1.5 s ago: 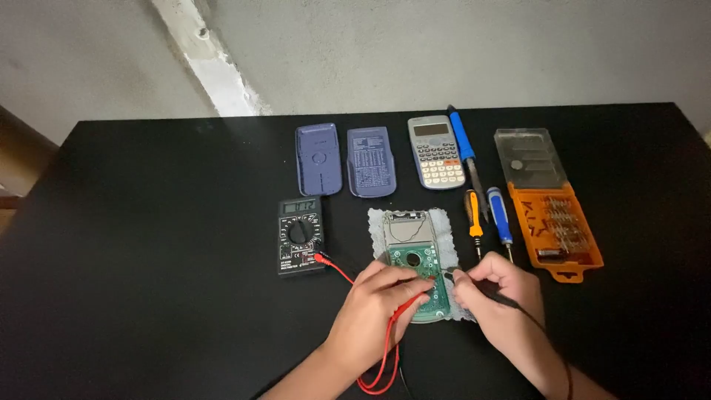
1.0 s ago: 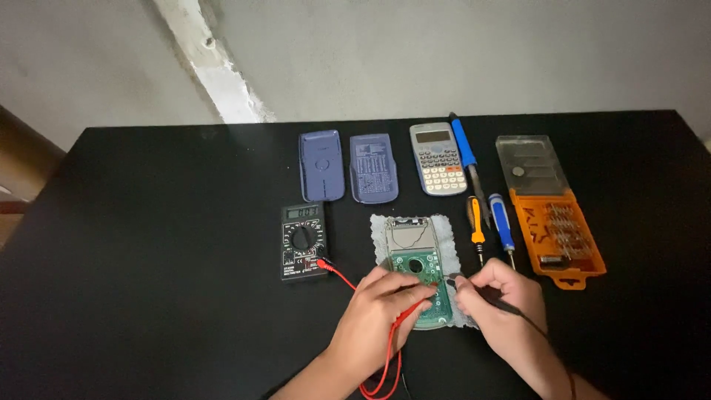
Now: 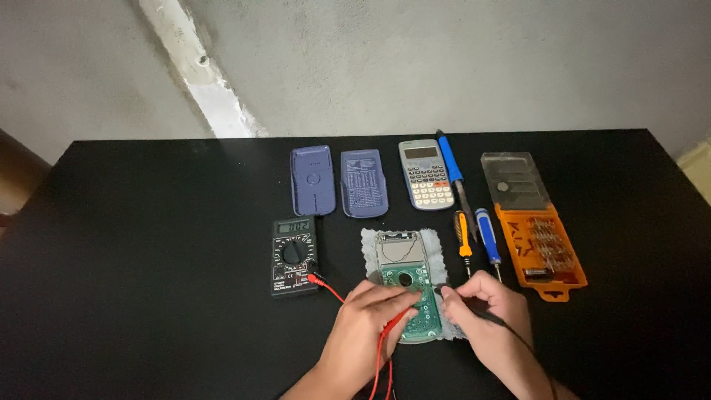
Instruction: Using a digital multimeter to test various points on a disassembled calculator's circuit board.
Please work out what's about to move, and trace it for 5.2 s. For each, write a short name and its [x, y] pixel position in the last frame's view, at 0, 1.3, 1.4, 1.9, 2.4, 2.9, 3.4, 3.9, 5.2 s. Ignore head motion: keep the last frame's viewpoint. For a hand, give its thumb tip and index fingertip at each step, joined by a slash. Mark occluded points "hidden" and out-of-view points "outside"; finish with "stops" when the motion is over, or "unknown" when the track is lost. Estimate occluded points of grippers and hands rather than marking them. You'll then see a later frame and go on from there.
red multimeter probe: [397, 319] [396, 319] [396, 319] [385, 321] [384, 326] [385, 325] [385, 325] [385, 324] [380, 318]
black multimeter probe: [471, 306] [470, 304] [470, 304] [475, 314] [470, 320] [468, 319] [471, 319] [472, 319] [458, 317]
left hand: [418, 311]/[422, 295] [416, 313]/[421, 294] [416, 312]/[421, 294] [406, 309]/[415, 302] [400, 320]/[412, 316] [397, 320]/[413, 316] [397, 320]/[413, 316] [399, 321]/[413, 315] [396, 313]/[403, 303]
right hand: [442, 293]/[449, 307] [440, 293]/[446, 308] [440, 294]/[445, 308] [447, 300]/[453, 316] [440, 310]/[454, 326] [440, 311]/[455, 329] [440, 311]/[455, 328] [440, 311]/[453, 327] [429, 312]/[434, 315]

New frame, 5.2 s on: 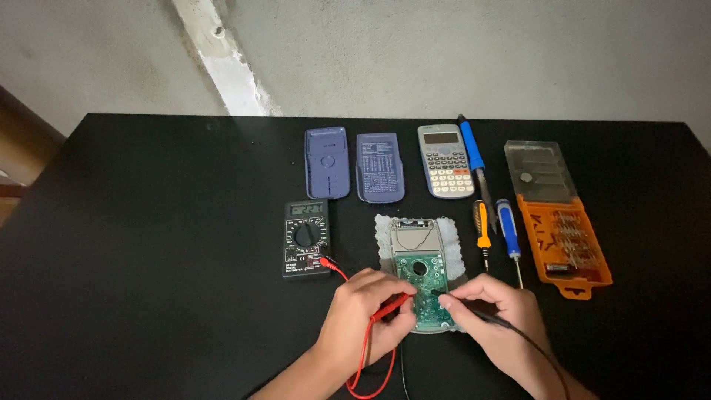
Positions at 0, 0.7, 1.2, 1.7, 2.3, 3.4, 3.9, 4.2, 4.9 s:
left hand: [408, 302]/[417, 292] [406, 303]/[416, 292] [409, 302]/[416, 291] [407, 301]/[416, 293] [407, 302]/[416, 292] [408, 303]/[416, 293] [400, 307]/[410, 298] [395, 309]/[402, 302] [395, 310]/[406, 304]

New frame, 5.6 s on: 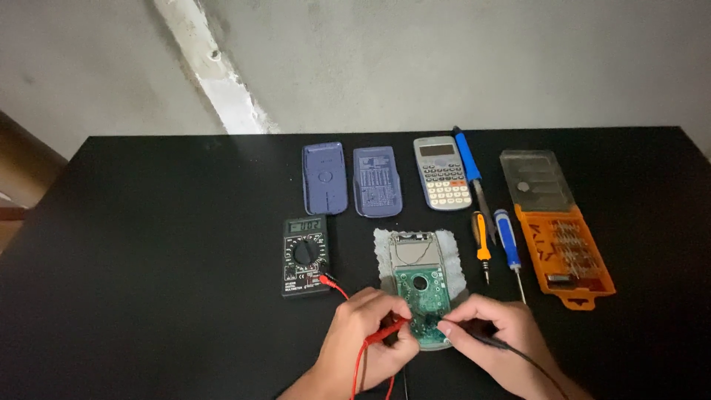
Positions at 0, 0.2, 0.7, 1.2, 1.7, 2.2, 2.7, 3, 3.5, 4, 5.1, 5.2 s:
left hand: [399, 328]/[407, 317] [398, 326]/[409, 317] [398, 327]/[408, 318] [399, 326]/[408, 318] [399, 328]/[408, 317] [397, 323]/[409, 313] [398, 343]/[410, 338] stops
right hand: [442, 329]/[440, 328] [442, 329]/[440, 328] [441, 328]/[440, 329] [442, 328]/[440, 327] [442, 328]/[440, 327] [441, 327]/[440, 325] [443, 343]/[445, 348] [441, 342]/[443, 342] stops

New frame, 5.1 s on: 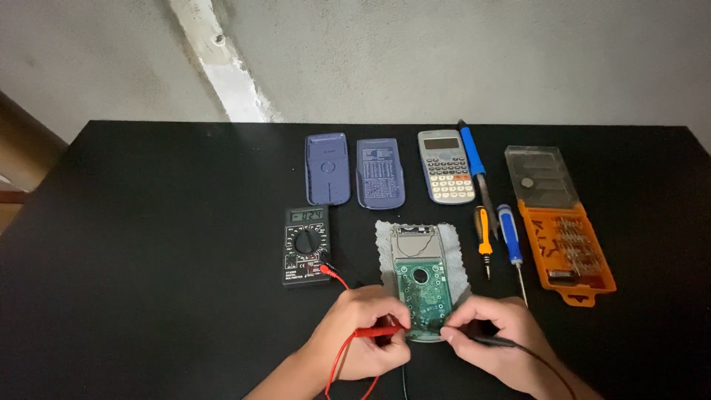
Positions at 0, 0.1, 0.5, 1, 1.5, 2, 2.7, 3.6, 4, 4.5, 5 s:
red multimeter probe: [379, 331] [379, 330] [380, 330] [380, 330] [378, 330] [379, 330] [383, 299] [412, 261] [417, 264] [421, 268] [426, 264]
black multimeter probe: [479, 338] [479, 338] [478, 337] [478, 336] [478, 337] [478, 337] [488, 285] [473, 233] stops
left hand: [393, 333]/[404, 333] [394, 333]/[405, 330] [393, 333]/[406, 330] [393, 332]/[406, 331] [393, 331]/[406, 330] [394, 333]/[405, 330] [404, 294]/[412, 290] [432, 253]/[436, 243] [425, 255]/[432, 230] [428, 260]/[434, 233] [426, 255]/[430, 239]
right hand: [444, 338]/[443, 335] [444, 337]/[444, 336] [443, 336]/[444, 334] [444, 336]/[445, 336] [443, 336]/[444, 335] [444, 336]/[447, 337] [466, 273]/[457, 270] [449, 219]/[453, 236] [453, 221]/[458, 241] stops

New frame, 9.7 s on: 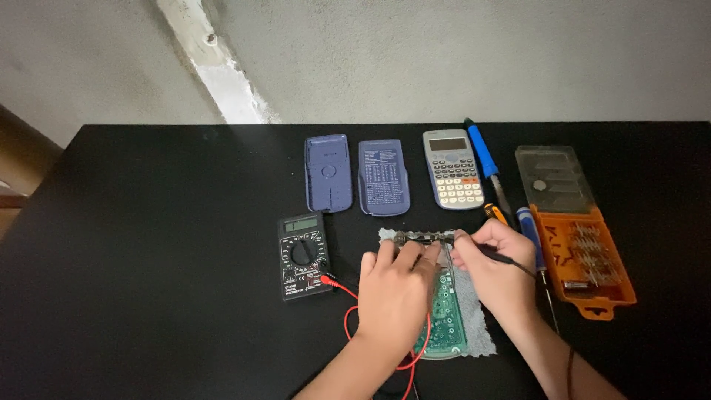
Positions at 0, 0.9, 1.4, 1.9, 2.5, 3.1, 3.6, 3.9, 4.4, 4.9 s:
red multimeter probe: hidden [394, 275] [416, 282] stops
left hand: [427, 264]/[435, 243] [401, 272]/[404, 251] [426, 266]/[431, 244] stops
right hand: [457, 233]/[465, 253] [459, 236]/[454, 229] [456, 232]/[463, 248] [458, 234]/[466, 254] stops

